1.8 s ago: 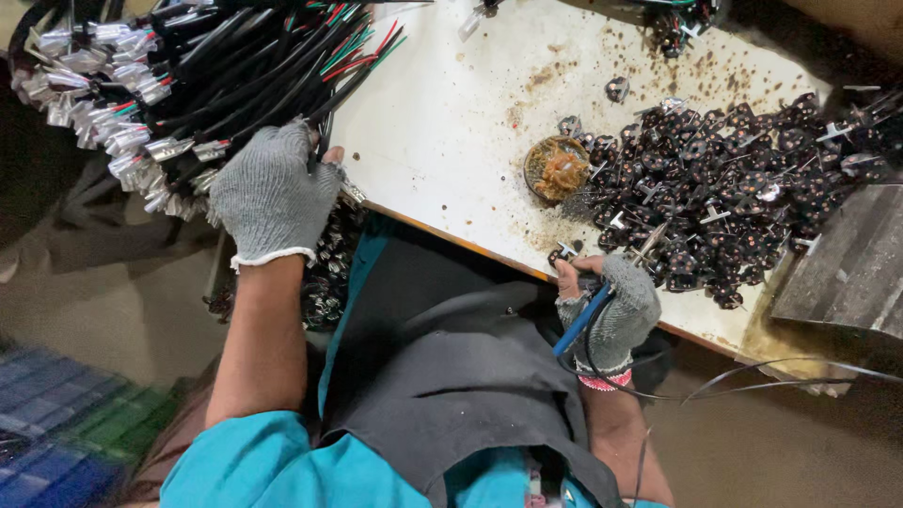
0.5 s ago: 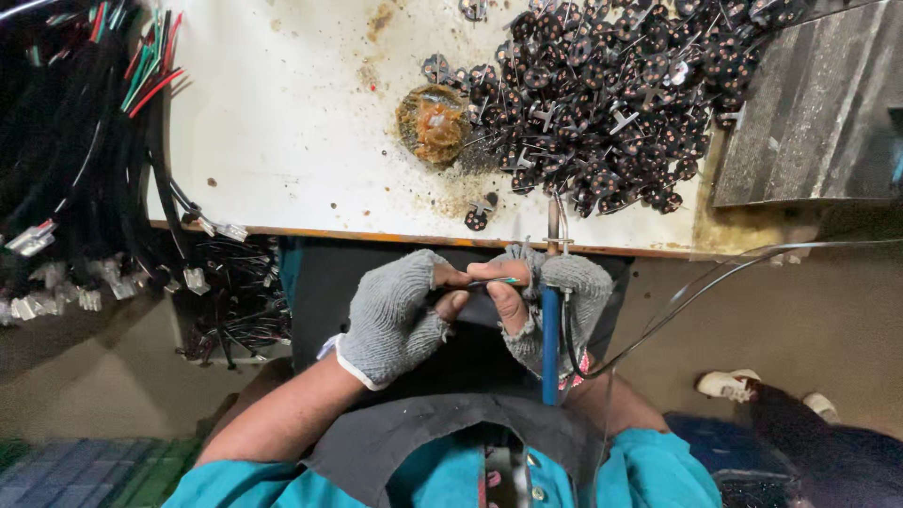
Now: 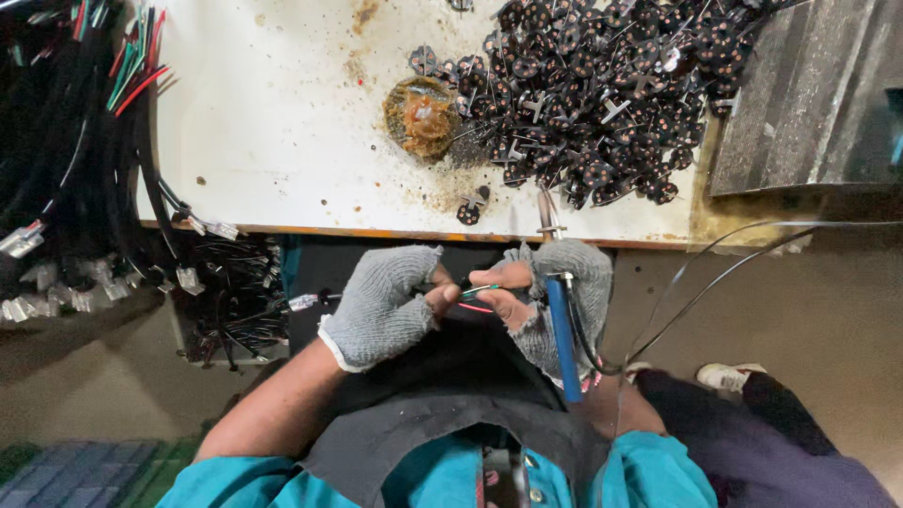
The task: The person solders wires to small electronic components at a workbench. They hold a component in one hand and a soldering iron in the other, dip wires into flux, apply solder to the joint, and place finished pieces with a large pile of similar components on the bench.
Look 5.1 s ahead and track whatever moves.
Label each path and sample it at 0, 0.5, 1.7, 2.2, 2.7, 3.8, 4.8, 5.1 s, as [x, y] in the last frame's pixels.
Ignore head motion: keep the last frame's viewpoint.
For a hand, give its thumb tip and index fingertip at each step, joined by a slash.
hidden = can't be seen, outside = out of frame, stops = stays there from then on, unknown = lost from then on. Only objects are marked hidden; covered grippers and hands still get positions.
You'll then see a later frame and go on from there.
blue-handled soldering iron: [557, 294] [563, 272] [529, 258] [538, 258] [535, 297] [520, 304] [529, 303] [540, 302]
black cable with colored wires and connector: [432, 292] [438, 289] [371, 189] [411, 243] [426, 239] [448, 243] stops
left hand: [452, 293]/[437, 298] [472, 303]/[457, 279] [406, 176]/[386, 179] [443, 237]/[427, 235] [435, 244]/[437, 225] [449, 260]/[446, 230] [451, 252]/[448, 231] [451, 251]/[443, 229]
right hand: [489, 291]/[498, 267] [483, 285]/[502, 266] [469, 241]/[496, 237] [477, 270]/[492, 223] [503, 288]/[511, 266] [495, 291]/[514, 307] [510, 289]/[500, 275] [518, 292]/[511, 272]

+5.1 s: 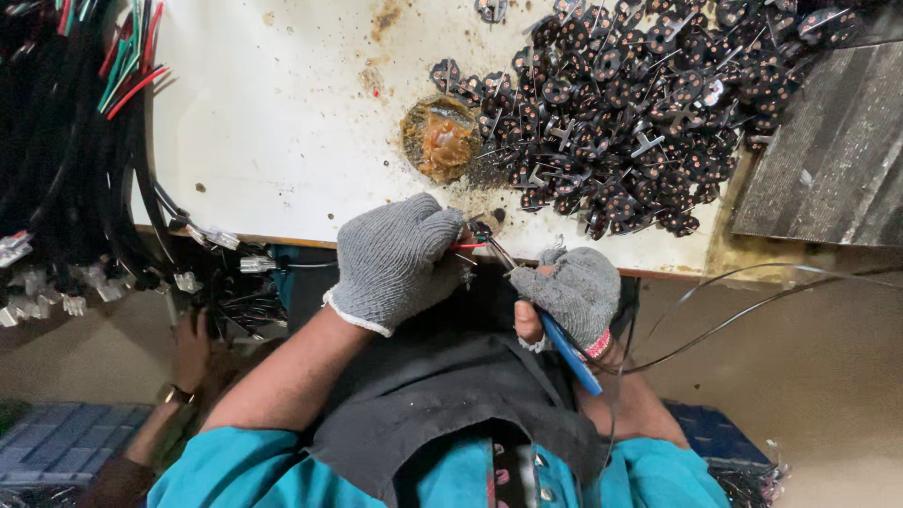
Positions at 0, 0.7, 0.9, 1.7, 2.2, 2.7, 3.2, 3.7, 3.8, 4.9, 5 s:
blue-handled soldering iron: [542, 313] [527, 309] [528, 311] [539, 298] [542, 298] [543, 293] [540, 299] [534, 295] [534, 296] [549, 226] [567, 263]
black cable with colored wires and connector: [453, 247] [457, 248] [456, 250] [458, 250] [462, 251] [462, 248] [462, 248] [464, 248] [465, 248] [431, 256] [426, 249]
small round black component: [480, 230] [480, 230] [480, 230] [480, 230] [480, 230] [480, 230] [480, 230] [480, 230] [480, 230] [466, 220] [443, 205]
left hand: [457, 259]/[450, 237] [470, 253]/[455, 240] [467, 260]/[451, 243] [463, 256]/[459, 240] [462, 258]/[456, 244] [462, 255]/[457, 241] [466, 258]/[456, 239] [462, 251]/[456, 238] [462, 252]/[457, 234] [428, 257]/[440, 267] [434, 268]/[441, 271]
right hand: [521, 301]/[515, 281] [508, 306]/[500, 295] [504, 304]/[505, 305] [506, 279]/[514, 258] [511, 290]/[525, 266] [507, 282]/[525, 257] [505, 284]/[515, 267] [508, 285]/[502, 282] [503, 293]/[505, 283] [516, 206]/[528, 193] [519, 236]/[515, 227]

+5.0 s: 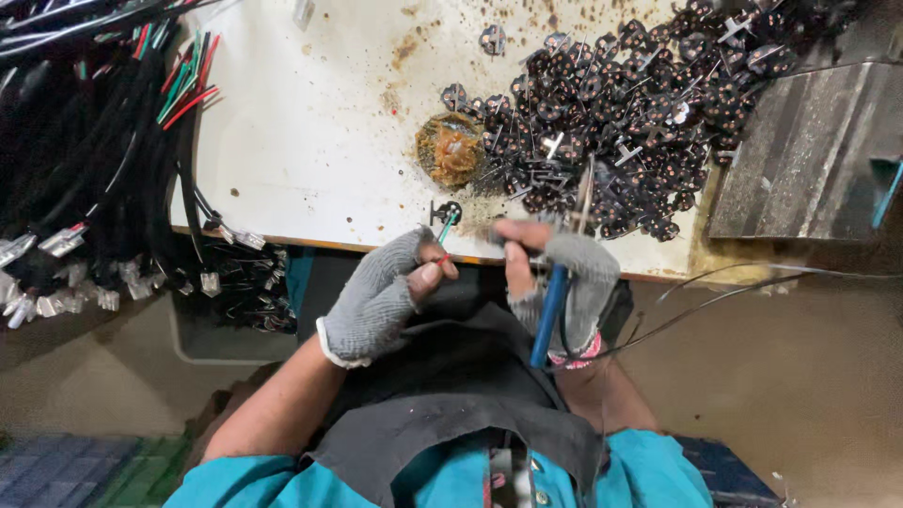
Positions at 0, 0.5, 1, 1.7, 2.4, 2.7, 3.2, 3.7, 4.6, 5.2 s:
blue-handled soldering iron: [562, 268] [562, 271] [560, 270] [549, 270] [546, 270] [546, 273] [539, 269] [536, 274] [511, 261] [508, 267]
black cable with colored wires and connector: [432, 257] [459, 263] [447, 264] [452, 271] [384, 165] [389, 166] [385, 161] [406, 275] [435, 249] [441, 249]
small round black component: [449, 213] [464, 212] [460, 218] [454, 212] [378, 94] [382, 99] [378, 89] [448, 228] [464, 239] [463, 237]
left hand: [439, 274]/[445, 278] [466, 281]/[475, 263] [470, 272]/[462, 274] [463, 287]/[465, 275] [414, 170]/[400, 168] [420, 174]/[402, 170] [419, 164]/[402, 162] [427, 311]/[411, 298] [451, 253]/[439, 244] [452, 247]/[444, 238]
right hand: [518, 244]/[514, 236] [505, 271]/[533, 247] [487, 288]/[500, 259] [480, 275]/[495, 269] [490, 254]/[521, 250] [491, 258]/[512, 256] [487, 250]/[510, 251] [468, 269]/[490, 249] [464, 251]/[473, 232] [472, 244]/[475, 238]

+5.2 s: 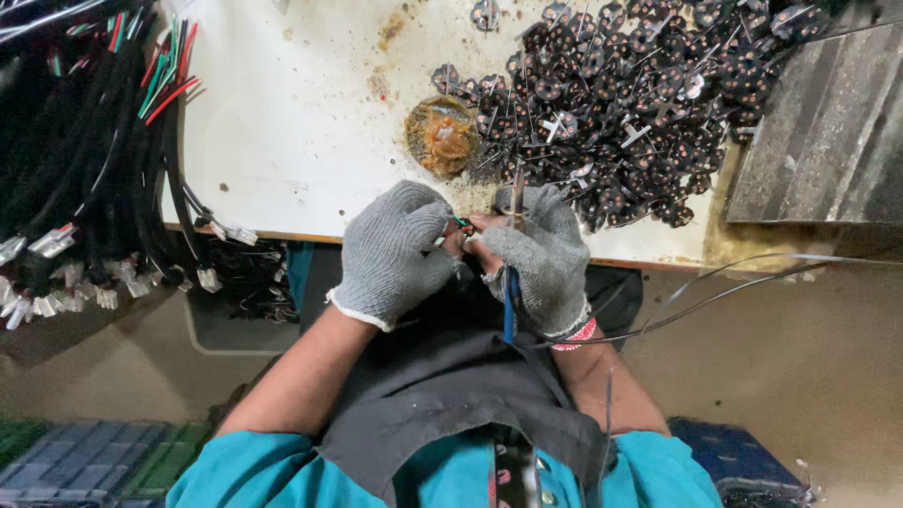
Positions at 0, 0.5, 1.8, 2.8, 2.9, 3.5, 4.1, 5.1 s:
blue-handled soldering iron: [512, 257] [538, 305] [532, 309] [528, 317] [528, 319] [577, 278] [570, 253] [539, 230]
black cable with colored wires and connector: [443, 240] [449, 240] [453, 242] [457, 243] [458, 242] [455, 241] [456, 238] [462, 239]
small round black component: hidden hidden hidden hidden hidden hidden [515, 213] [498, 200]
left hand: [455, 237]/[446, 228] [461, 238]/[448, 235] [464, 239]/[454, 235] [468, 246]/[453, 240] [468, 251]/[453, 240] [462, 238]/[451, 236] stops
right hand: [475, 234]/[478, 228] [508, 288]/[509, 270] [515, 292]/[504, 277] [498, 295]/[513, 316] [511, 290]/[511, 289] [543, 280]/[537, 262] [534, 221]/[550, 236] [511, 207]/[520, 192]

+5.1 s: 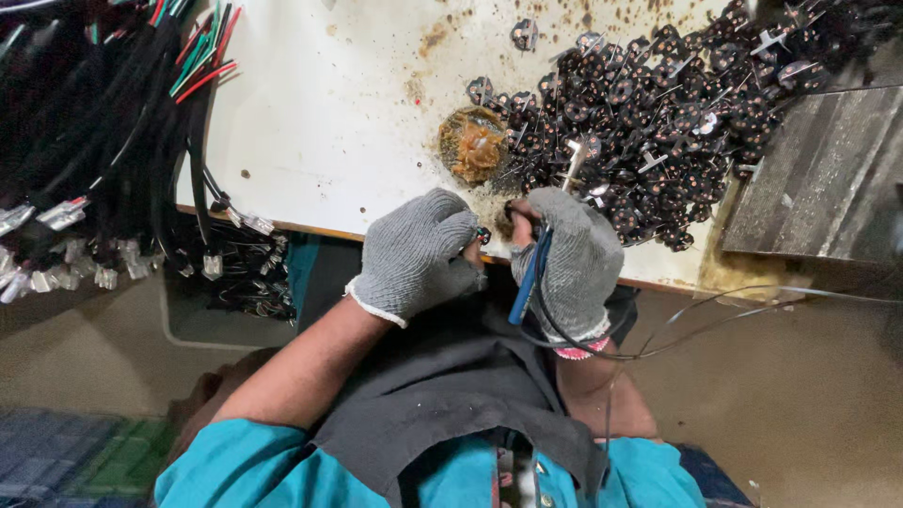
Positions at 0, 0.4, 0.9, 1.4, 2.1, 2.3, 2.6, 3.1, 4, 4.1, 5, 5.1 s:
blue-handled soldering iron: [543, 243] [560, 246] [543, 272] [559, 275] [581, 284] [548, 288] [527, 289] [537, 272] [534, 268] [535, 269] [563, 313] [563, 311]
black cable with colored wires and connector: [468, 246] [481, 249] [483, 253] [485, 254] [484, 250] [481, 256] [410, 271] hidden hidden hidden hidden hidden
small round black component: [514, 210] [520, 218] [511, 219] [523, 216] [523, 204] [523, 204] [523, 204] [523, 204] [504, 224] stops
black cable with colored wires and connector: hidden hidden hidden hidden hidden hidden hidden hidden [186, 153] [190, 176] [451, 294] [448, 294]
left hand: [474, 246]/[467, 237] [480, 247]/[478, 237] [484, 256]/[479, 237] [485, 265]/[479, 240] [478, 264]/[477, 238] [475, 264]/[472, 242] [412, 287]/[410, 251] unknown
right hand: [517, 219]/[529, 204] [523, 235]/[542, 212] [519, 242]/[505, 244] [522, 230]/[524, 222] [520, 262]/[527, 242] [509, 270]/[525, 271] [520, 274]/[484, 253] [517, 240]/[522, 244] [503, 238]/[508, 228] [502, 237]/[508, 227] [490, 294]/[492, 290] [493, 293]/[496, 291]

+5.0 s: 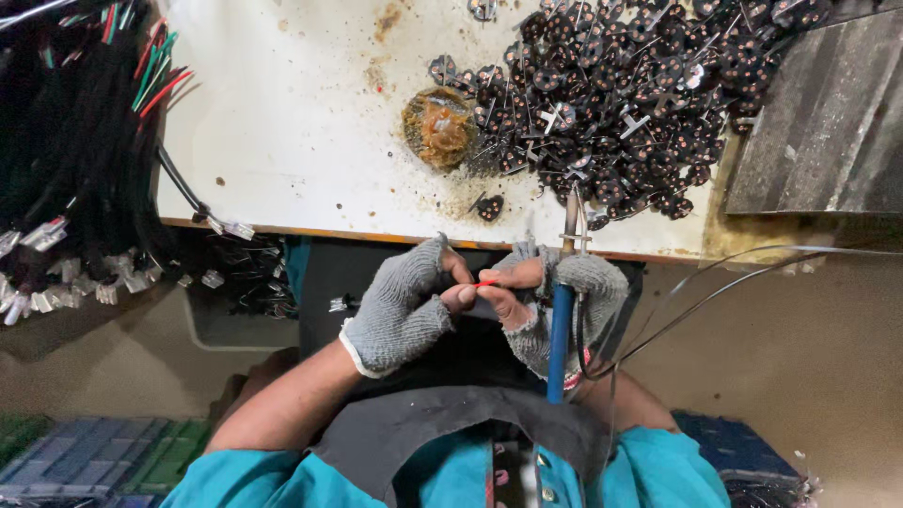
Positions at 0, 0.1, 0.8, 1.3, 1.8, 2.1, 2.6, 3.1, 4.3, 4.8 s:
blue-handled soldering iron: [563, 294] [561, 292] [559, 286] [563, 286] [544, 256] [536, 255] [545, 259] [537, 288] [529, 299] [536, 303]
small round black component: [488, 207] [488, 207] [488, 207] [488, 207] [489, 215] [488, 216] [473, 218] stops
black cable with colored wires and connector: [446, 284] [443, 284] [438, 280] [428, 291] [363, 163] [366, 159] [422, 245] [433, 240] [452, 244] [450, 245]
left hand: [472, 293]/[459, 291] [469, 287]/[457, 291] [462, 289]/[458, 278] [462, 279]/[446, 278] [405, 169]/[388, 162] [409, 164]/[389, 154] [449, 252]/[442, 240] [451, 246]/[452, 231] [467, 246]/[456, 234] [470, 250]/[454, 235]
right hand: [487, 280]/[488, 276] [488, 279]/[491, 277] [482, 281]/[488, 272] [495, 271]/[507, 261] [499, 230]/[514, 222] [493, 238]/[512, 240] [488, 274]/[502, 226] [500, 288]/[514, 250] [510, 284]/[502, 268] [516, 293]/[515, 281]

